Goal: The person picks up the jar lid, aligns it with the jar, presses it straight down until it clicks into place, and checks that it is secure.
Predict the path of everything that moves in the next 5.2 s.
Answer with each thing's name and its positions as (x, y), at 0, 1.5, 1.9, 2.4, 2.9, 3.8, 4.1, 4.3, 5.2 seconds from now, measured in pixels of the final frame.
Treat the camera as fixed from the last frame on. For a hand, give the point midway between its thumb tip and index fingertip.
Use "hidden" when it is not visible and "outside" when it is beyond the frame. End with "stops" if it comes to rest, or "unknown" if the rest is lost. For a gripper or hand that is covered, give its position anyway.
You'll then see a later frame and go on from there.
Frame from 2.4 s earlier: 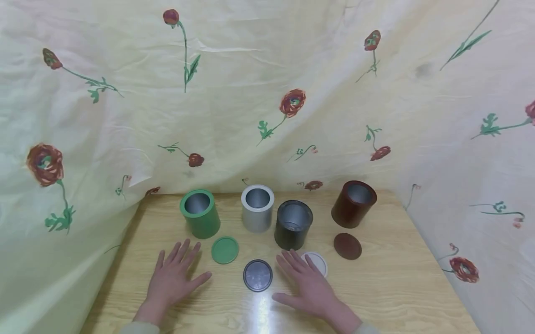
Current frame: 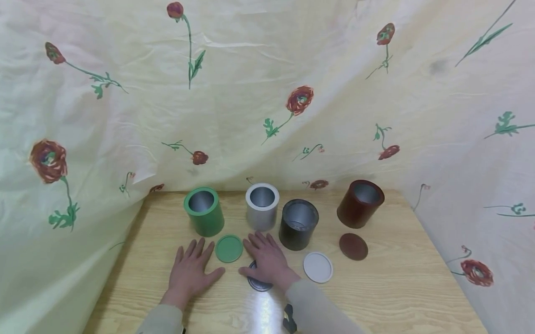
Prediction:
green round lid: (229, 249) (227, 254) (227, 257) (227, 257) (221, 252) (211, 230) (207, 220) (205, 215) (200, 198)
left hand: (227, 255) (227, 258) (228, 259) (227, 260) (221, 256) (208, 235) (204, 225) (204, 220) (198, 202)
right hand: (250, 254) (247, 256) (245, 257) (245, 256) (240, 252) (231, 232) (227, 222) (225, 217) (219, 199)

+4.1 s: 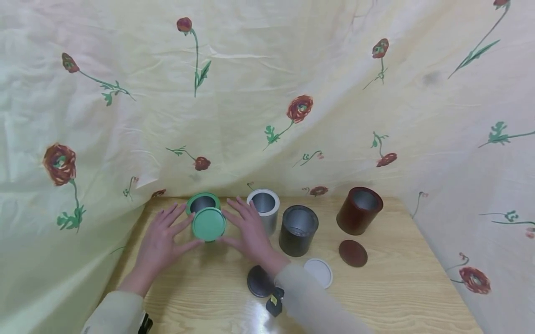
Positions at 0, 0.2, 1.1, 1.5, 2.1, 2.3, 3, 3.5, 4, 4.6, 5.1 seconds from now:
green round lid: (209, 225) (207, 220) (202, 203) (199, 201) (199, 203) (200, 203) (201, 204) stops
left hand: (206, 229) (206, 224) (200, 207) (196, 204) (197, 205) (198, 206) (200, 207) stops
right hand: (228, 226) (226, 222) (221, 204) (216, 202) (216, 203) unknown

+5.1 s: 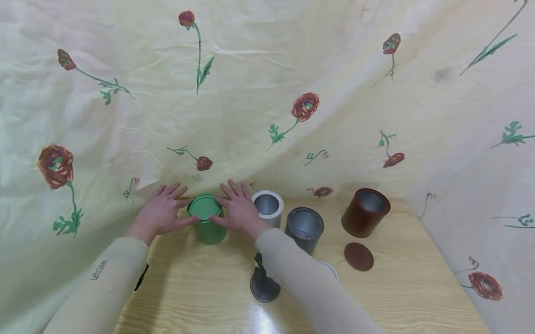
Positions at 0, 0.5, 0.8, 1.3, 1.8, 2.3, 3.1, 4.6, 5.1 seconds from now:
right hand: (220, 207) (217, 205) (218, 205) (218, 206) (218, 206) (223, 211) (252, 225) (282, 278) (287, 288)

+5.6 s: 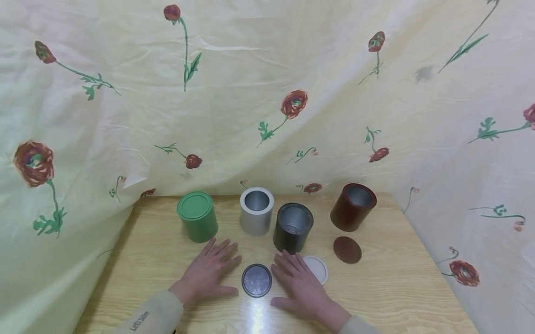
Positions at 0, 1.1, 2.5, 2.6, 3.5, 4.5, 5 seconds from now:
black round lid: (257, 280) (257, 281) (253, 276) (252, 275) (259, 268) (277, 236) (285, 224)
left hand: (248, 275) (255, 281) (253, 276) (252, 275) (258, 267) (275, 236) (283, 223)
right hand: (280, 283) (276, 282) (268, 277) (268, 277) (276, 270) (295, 239) (303, 226)

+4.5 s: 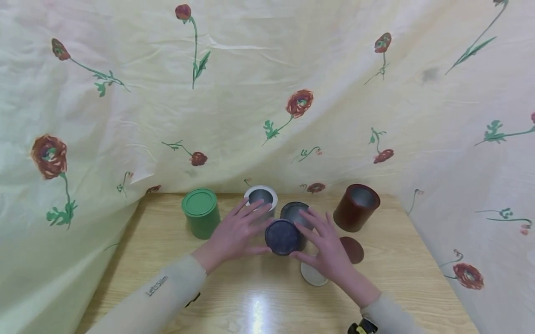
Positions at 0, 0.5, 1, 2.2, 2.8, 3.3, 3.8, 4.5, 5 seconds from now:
black round lid: (283, 237) (290, 224) (296, 216) stops
left hand: (280, 236) (288, 223) (294, 216) (298, 212) stops
right hand: (300, 239) (308, 227) (314, 219) (317, 213) (316, 216) stops

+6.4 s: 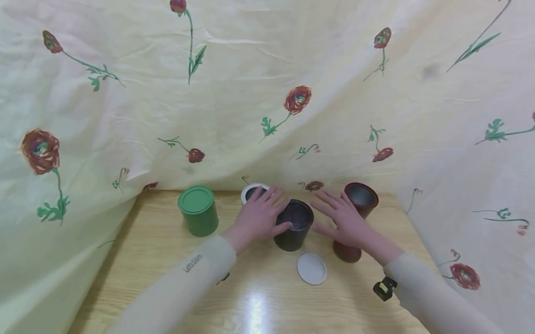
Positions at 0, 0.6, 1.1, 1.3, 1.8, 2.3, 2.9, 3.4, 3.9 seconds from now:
left hand: (299, 212) (291, 236) (293, 254) (294, 260) (301, 270) (303, 273) (306, 274) stops
right hand: (321, 215) (332, 233) (332, 247) (331, 251) (331, 260) (330, 263) (329, 266) (328, 267) (326, 271)

